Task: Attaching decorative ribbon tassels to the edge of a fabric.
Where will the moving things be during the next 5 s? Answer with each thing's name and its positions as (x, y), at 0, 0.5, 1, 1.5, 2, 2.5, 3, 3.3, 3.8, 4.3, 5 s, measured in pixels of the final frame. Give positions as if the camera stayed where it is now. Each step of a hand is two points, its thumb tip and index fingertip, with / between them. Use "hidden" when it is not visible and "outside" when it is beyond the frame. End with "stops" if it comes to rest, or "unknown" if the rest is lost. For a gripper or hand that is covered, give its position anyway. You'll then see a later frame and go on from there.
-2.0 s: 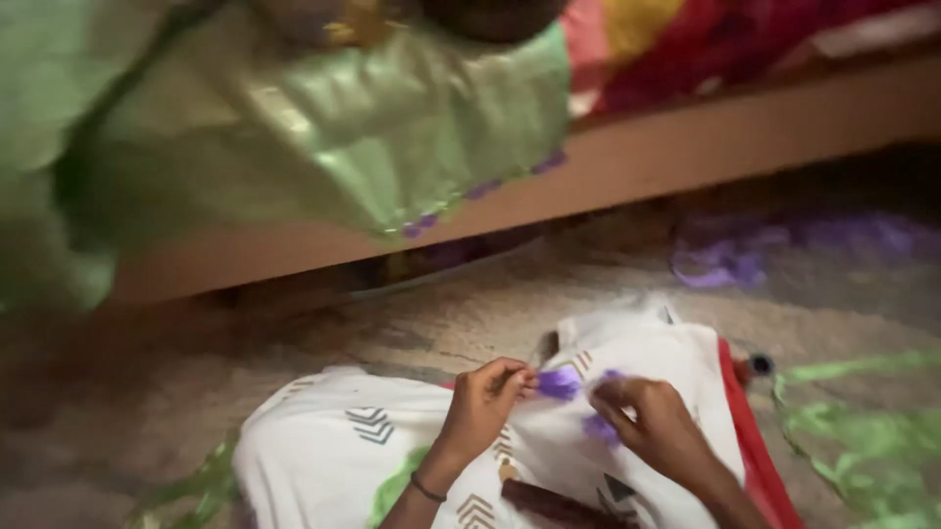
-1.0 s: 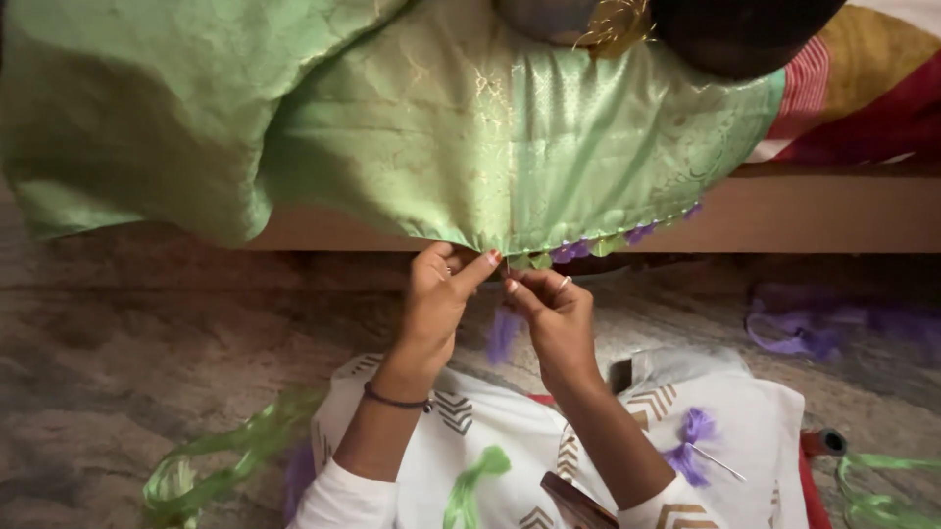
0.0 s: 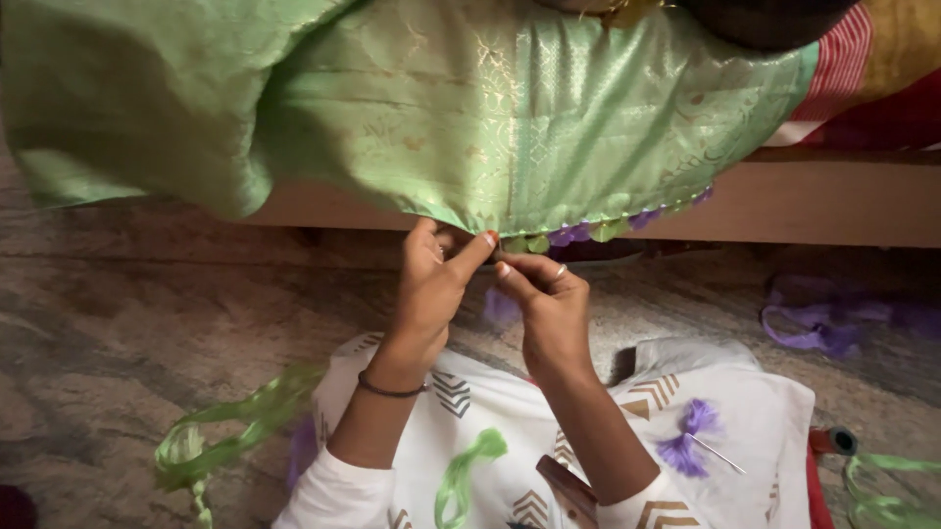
purple thread bundle with needle: (501, 306) (497, 313) (485, 293) (529, 296) (528, 272) (538, 235) (532, 267) (537, 225) (553, 172) (520, 301) (503, 256)
green silk fabric: (368, 106) (365, 106) (363, 104) (358, 83) (369, 52) (364, 64) (356, 67) (361, 68) (373, 71) (374, 85) (370, 76)
left hand: (491, 234)/(478, 214) (492, 237)/(478, 219) (494, 236)/(481, 207) (512, 236)/(482, 206) (523, 261)/(538, 241) (529, 239)/(548, 232) (522, 250)/(538, 246) (507, 256)/(541, 246) (525, 251)/(533, 228) (506, 250)/(492, 253) (499, 266)/(486, 252)
right hand: (501, 269)/(500, 258) (502, 269)/(499, 255) (532, 242)/(541, 222) (526, 206)/(528, 188) (544, 229)/(535, 216) (546, 197)/(534, 183) (566, 160)/(550, 151) (603, 38)/(587, 39) outside (540, 353)/(524, 350) (507, 233)/(509, 233)

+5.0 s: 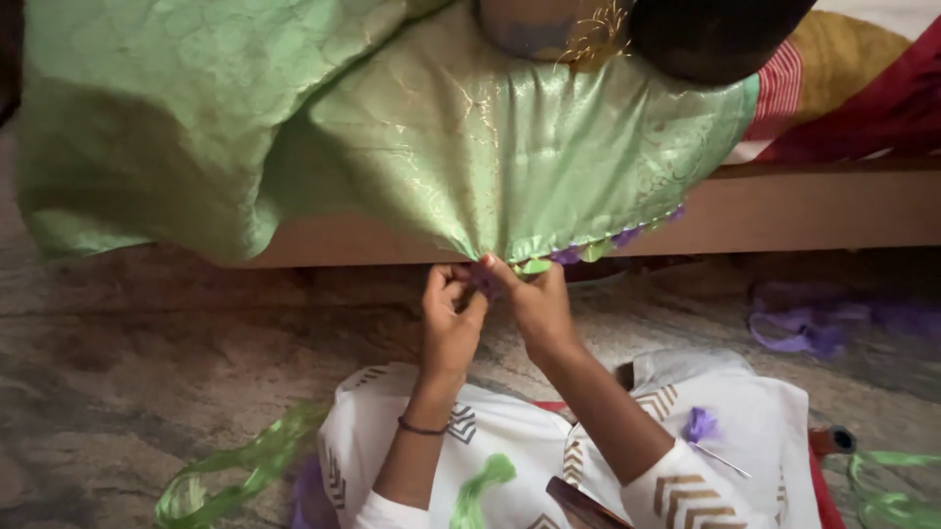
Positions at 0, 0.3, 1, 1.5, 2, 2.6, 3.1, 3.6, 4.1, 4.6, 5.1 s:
purple thread bundle with needle: (487, 279) (504, 280) (502, 290) (494, 288) (499, 289) (504, 303) (488, 292) (499, 300) (489, 289) (481, 310) (482, 306)
brown comb: (585, 506) (585, 506) (576, 376) (598, 326) (602, 328) (614, 340) (598, 481) stops
green silk fabric: (353, 125) (353, 131) (367, 144) (358, 140) (359, 132) (361, 126) (349, 128) (350, 128) (325, 113) (344, 120) (369, 104)
left hand: (484, 288)/(471, 276) (497, 268)/(510, 279) (493, 257)/(497, 270) (486, 255)/(496, 258) (493, 257)/(503, 273) (503, 260)/(515, 277) (486, 293)/(492, 282) (488, 288)/(500, 295) (490, 284)/(495, 282) (483, 284)/(491, 283) (484, 270)/(486, 268)
right hand: (489, 258)/(491, 257) (504, 286)/(491, 287) (614, 403)/(613, 399) (598, 312)/(561, 286) (601, 331)/(586, 306) (573, 322)/(557, 312) (499, 290)/(486, 284) (503, 304)/(486, 305) (614, 212)/(602, 206) (655, 181)/(650, 180) (794, 444)/(790, 459)

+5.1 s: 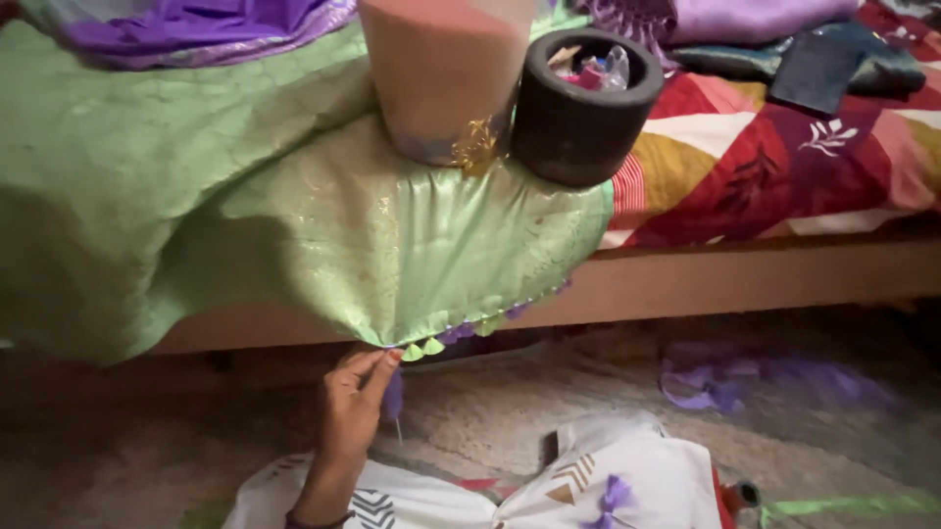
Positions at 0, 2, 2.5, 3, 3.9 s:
purple thread bundle with needle: (394, 392) (393, 373) (387, 406) (394, 401) (383, 392)
green silk fabric: (272, 206) (313, 209) (251, 235) (249, 235) (253, 244)
left hand: (394, 356)/(397, 353) (389, 352)/(393, 351) (382, 376)/(388, 373) (393, 369)/(397, 364) (391, 375)/(397, 371)

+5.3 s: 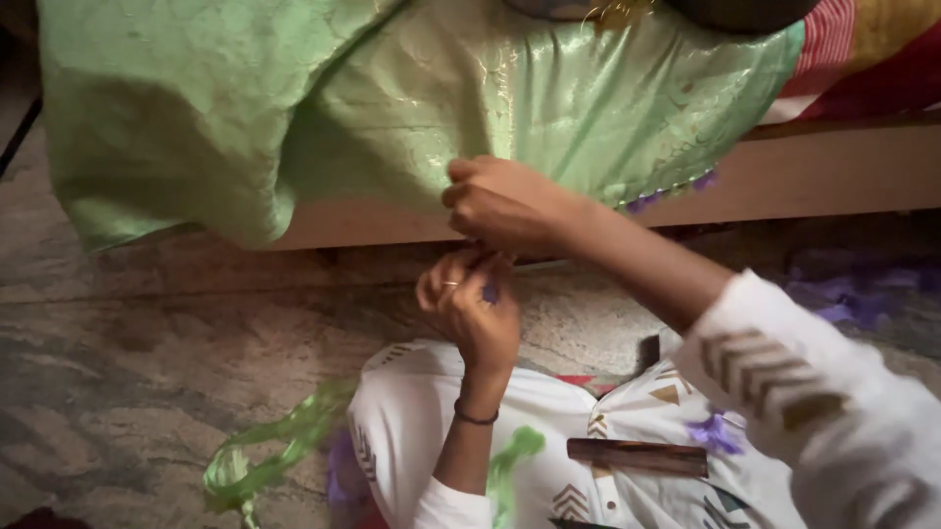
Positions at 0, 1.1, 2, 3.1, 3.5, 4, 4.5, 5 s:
purple thread bundle with needle: (490, 292) (494, 285) (520, 286) (516, 278) (520, 283) (522, 290) (521, 278) (521, 279)
green silk fabric: (375, 110) (374, 100) (373, 115) (372, 102) (385, 108) (384, 104) (384, 103) (374, 86)
left hand: (503, 261)/(501, 255) (509, 261)/(503, 246) (513, 250)/(514, 265) (508, 248)/(506, 244) (513, 259)/(511, 251) (515, 257)/(505, 251) (505, 240)/(507, 242) (524, 249)/(519, 242)
right hand: (468, 239)/(486, 224) (497, 248)/(490, 238) (544, 260)/(537, 250) (546, 253)/(538, 251) (540, 258)/(538, 252) (528, 262)/(527, 242) (535, 256)/(533, 252) (542, 258)/(542, 256)

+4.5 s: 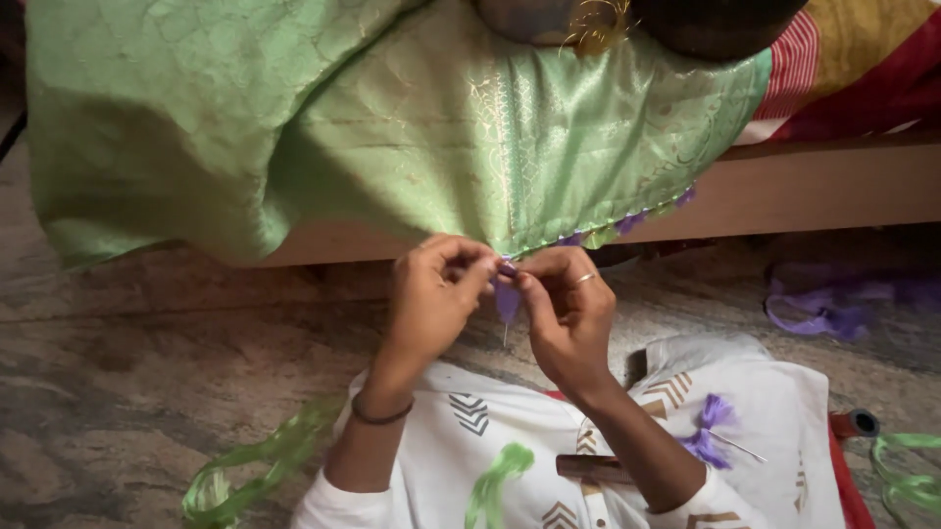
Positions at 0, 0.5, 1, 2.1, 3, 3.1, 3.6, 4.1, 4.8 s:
purple thread bundle with needle: (506, 295) (506, 296) (503, 288) (513, 275) (490, 270) (485, 273) (491, 273) (499, 312) (493, 269)
large black-handled scissors: hidden hidden hidden hidden outside outside (679, 485) (590, 383) (602, 381)
green silk fabric: (368, 125) (361, 112) (360, 112) (354, 114) (366, 144) (372, 142) (360, 134) stops
left hand: (490, 258)/(492, 260) (508, 267)/(504, 260) (493, 260)/(486, 256) (496, 250)/(526, 258) (510, 267)/(476, 266) (498, 260)/(477, 272) (471, 281)/(470, 277) (468, 289)/(470, 287) (476, 266)/(469, 257)
right hand: (519, 274)/(517, 270) (527, 275)/(527, 273) (511, 260)/(507, 243) (545, 235)/(540, 230) outside outside outside/(686, 515) (638, 440)/(597, 442) (643, 434)/(636, 453)

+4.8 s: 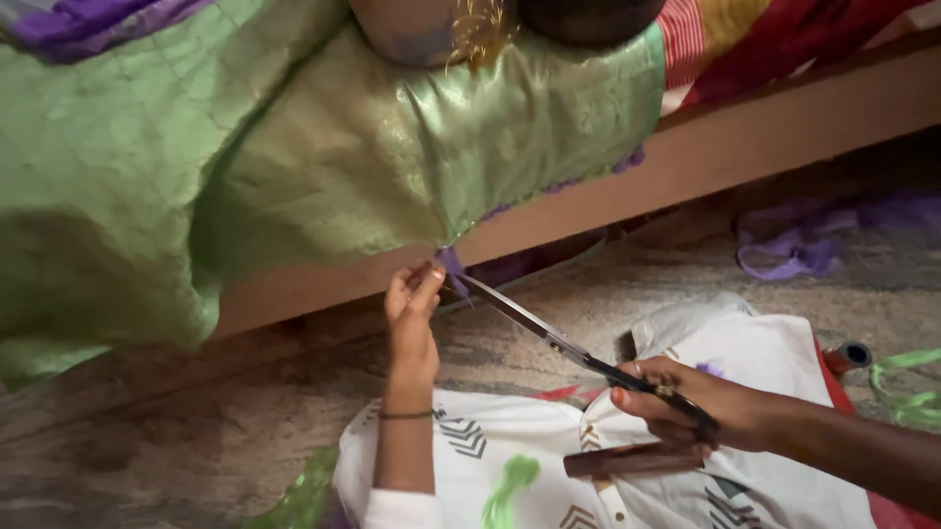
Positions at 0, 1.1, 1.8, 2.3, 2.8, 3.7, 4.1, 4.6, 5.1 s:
purple thread bundle with needle: (451, 270) (459, 306) (461, 318) (462, 318) (502, 325) (578, 351) (544, 328) (489, 316) (497, 329)
large black-handled scissors: (573, 351) (572, 260) (571, 265) hidden hidden hidden hidden hidden hidden
left hand: (435, 272)/(426, 265) (454, 287)/(474, 291) (450, 288)/(469, 284) (449, 298)/(465, 286) (470, 300)/(483, 296) (405, 262)/(420, 251) (445, 267)/(453, 262) (444, 265)/(451, 266) (434, 272)/(450, 255)
right hand: (614, 389)/(616, 410) (631, 318)/(632, 249) (634, 324)/(605, 254) outside (534, 364)/(547, 379) (620, 370)/(608, 352) (556, 320)/(545, 320) (507, 263)/(491, 264) (516, 269)/(514, 268)

